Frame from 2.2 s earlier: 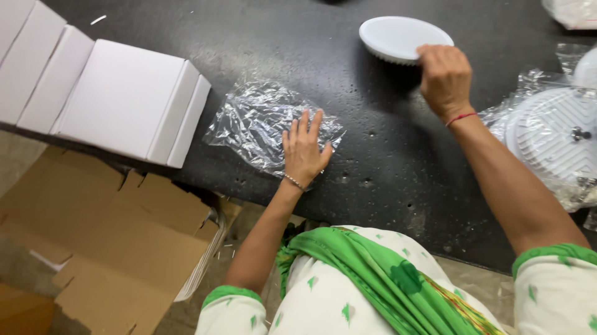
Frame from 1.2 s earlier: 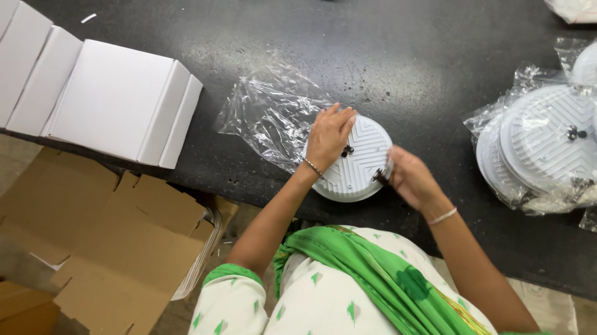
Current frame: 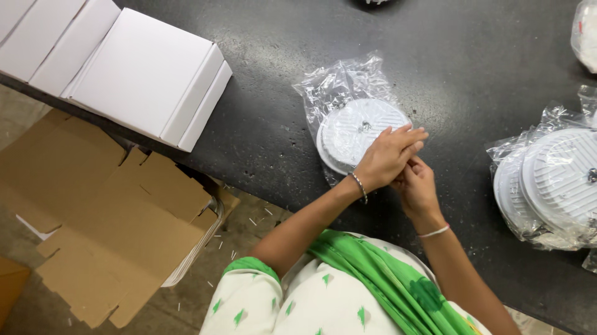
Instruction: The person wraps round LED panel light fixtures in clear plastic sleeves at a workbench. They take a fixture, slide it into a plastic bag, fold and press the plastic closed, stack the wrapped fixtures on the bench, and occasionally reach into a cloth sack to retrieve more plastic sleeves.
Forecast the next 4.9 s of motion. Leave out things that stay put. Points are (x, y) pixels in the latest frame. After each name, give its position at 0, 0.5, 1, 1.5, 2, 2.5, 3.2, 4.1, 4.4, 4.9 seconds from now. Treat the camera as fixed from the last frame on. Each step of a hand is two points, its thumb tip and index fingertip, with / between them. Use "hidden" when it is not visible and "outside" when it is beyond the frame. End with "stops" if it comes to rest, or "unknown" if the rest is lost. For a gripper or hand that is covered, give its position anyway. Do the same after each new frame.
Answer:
round white LED panel light: (362, 138) (364, 108) (358, 90) (380, 196) (380, 210) (384, 209) (380, 212) (403, 208) outside outside
clear plastic sleeve: (347, 112) (360, 104) (356, 92) (385, 178) (383, 197) (393, 197) (383, 204) (406, 210) outside outside
left hand: (418, 145)/(424, 135) (318, 166)/(326, 105) (358, 103)/(371, 99) (352, 142)/(363, 149) (359, 165)/(371, 154) (440, 222)/(416, 163) (382, 171)/(389, 168) (344, 147)/(351, 121) (315, 144)/(322, 127) (271, 136)/(274, 127)
right hand: (401, 156)/(392, 150) (394, 127)/(388, 120) (422, 123)/(408, 116) (408, 164)/(390, 160) (389, 174)/(381, 172) (389, 170)/(381, 176) (387, 167)/(376, 176) (416, 236)/(413, 198) outside outside

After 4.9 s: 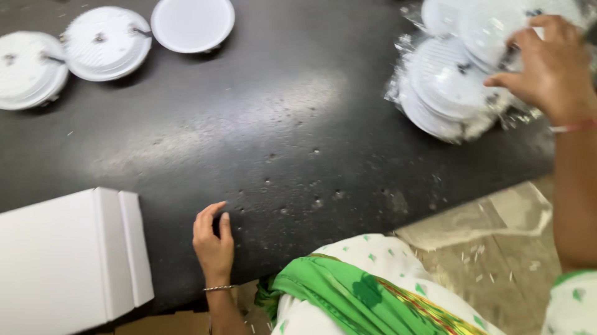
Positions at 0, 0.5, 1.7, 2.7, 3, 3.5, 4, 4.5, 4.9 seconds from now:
round white LED panel light: (105, 39) (105, 39) (105, 39) (212, 137) (276, 188) (272, 73) (249, 79) stops
round white LED panel light: (110, 61) (110, 61) (110, 61) (217, 148) (272, 199) (265, 189) (263, 186) (260, 183) (258, 187)
left hand: (225, 214)/(221, 204) (227, 207)/(213, 200) (183, 112)/(161, 103) (208, 178)/(188, 173) (262, 230)/(240, 225) (249, 225)/(236, 216) (240, 219)/(229, 207) (203, 231)/(192, 224) (195, 266)/(184, 261)
right hand: (491, 78)/(514, 45) (251, 75)/(253, 67) (391, 137)/(391, 126) (337, 160)/(331, 151) (306, 181)/(303, 168) (284, 79)/(292, 56) (272, 163)/(257, 127) (229, 240)/(207, 207) (259, 240)/(232, 229)

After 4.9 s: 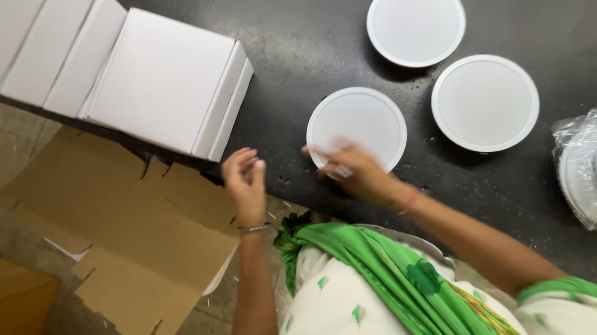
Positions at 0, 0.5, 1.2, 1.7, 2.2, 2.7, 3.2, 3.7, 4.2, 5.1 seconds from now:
round white LED panel light: (485, 102) (485, 102) (485, 102) (473, 104) (479, 101) stops
left hand: (259, 162)/(252, 151) (324, 161)/(309, 136) (314, 148)/(304, 127) (431, 117)/(419, 85) (422, 83)/(406, 80) (398, 180)/(358, 120) (207, 214)/(175, 221) (342, 19)/(361, 31) (368, 36)/(365, 37) (366, 54)/(367, 43)
right hand: (324, 178)/(310, 153) (340, 131)/(359, 90) (319, 238)/(311, 229) (474, 118)/(527, 95) (424, 130)/(428, 94) (394, 160)/(365, 166) (277, 196)/(241, 172) (378, 74)/(376, 48) (371, 28)/outside (556, 180)/(572, 166)

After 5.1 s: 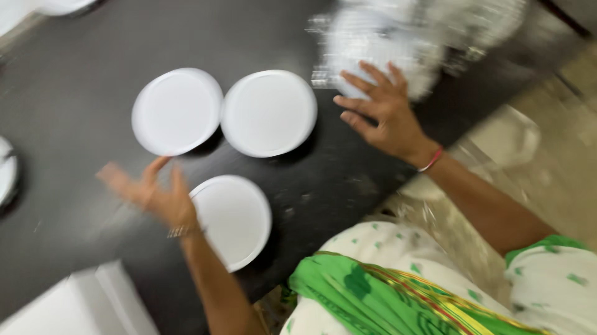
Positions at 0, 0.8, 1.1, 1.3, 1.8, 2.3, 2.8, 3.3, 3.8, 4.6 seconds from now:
clear plastic sleeve: hidden hidden hidden hidden (531, 177) (504, 156) (565, 121) (263, 202) (158, 247) (181, 245)
white cloth sack: (494, 149) (492, 151) (462, 185) (473, 188) outside (514, 145) (480, 150) (480, 150) hidden hidden
left hand: (175, 165)/(166, 159) (477, 182)/(479, 160) (441, 175)/(435, 160) (441, 179)/(450, 150) (557, 190)/(566, 145) (516, 151)/(497, 118) (497, 131)/(490, 128) (230, 232)/(232, 225) (231, 291)/(189, 300) (209, 280)/(180, 259)
right hand: (348, 116)/(343, 102) (470, 202)/(464, 199) (470, 247)/(466, 241) (482, 241)/(479, 236) (522, 204)/(523, 201) (555, 141)/(556, 133) outside (317, 189)/(314, 188) (212, 206)/(213, 207) (250, 231)/(222, 219)

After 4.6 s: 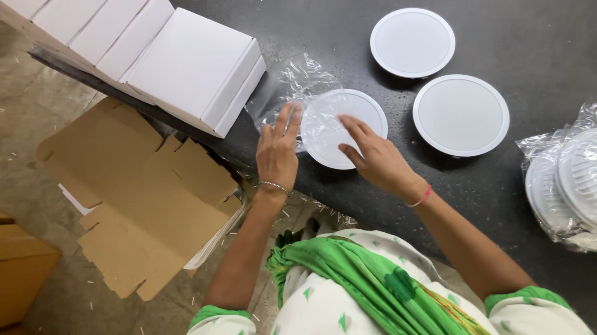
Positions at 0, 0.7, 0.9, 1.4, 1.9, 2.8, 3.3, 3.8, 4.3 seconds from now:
round white LED panel light: (343, 128) (353, 122) (399, 149) (410, 167) (370, 164) (375, 154) (369, 148) (360, 131) (353, 122)
clear plastic sleeve: (298, 102) (294, 82) (301, 87) (329, 116) (298, 149) (366, 119) (369, 121) (354, 137) (352, 130)
left hand: (285, 137)/(296, 105) (274, 104)/(276, 62) (293, 108)/(301, 66) (341, 164)/(367, 118) (356, 201)/(373, 152) (440, 151)/(434, 149) (341, 177)/(342, 150) (336, 189)/(335, 185) (350, 160)/(367, 154)
right hand: (344, 148)/(343, 120) (373, 140)/(364, 129) (450, 127)/(440, 127) (469, 167)/(458, 164) (415, 165)/(405, 162) (420, 168)/(410, 163) (405, 168)/(397, 159) (390, 150)/(387, 139) (378, 146)/(376, 136)

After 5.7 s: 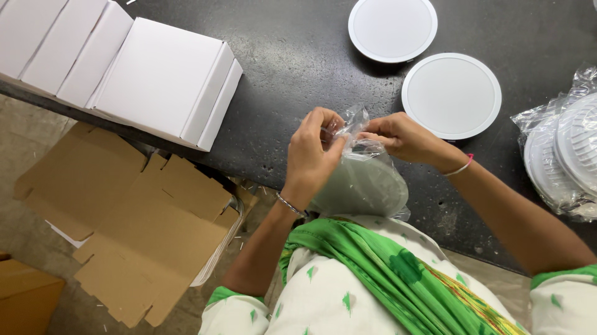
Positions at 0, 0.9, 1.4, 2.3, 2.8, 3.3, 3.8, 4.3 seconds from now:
round white LED panel light: (357, 184) (355, 188) (365, 184) (565, 37) (544, 44) (544, 44) (544, 44) hidden
clear plastic sleeve: (359, 170) (357, 179) (369, 181) (565, 38) (542, 45) (542, 45) (542, 45) hidden
white cloth sack: hidden hidden (569, 330) (569, 330) (569, 330) (569, 330) (507, 330) outside
left hand: (345, 136)/(335, 123) (360, 146)/(356, 132) (343, 153)/(359, 141) (319, 163)/(320, 146) (354, 182)/(360, 176) (489, 307)/(499, 302) (502, 299)/(510, 283) outside
right hand: (361, 139)/(358, 139) (362, 138)/(362, 147) (365, 156)/(367, 151) (558, 36)/(554, 45) (449, 224)/(433, 219) (524, 303)/(569, 314) outside outside

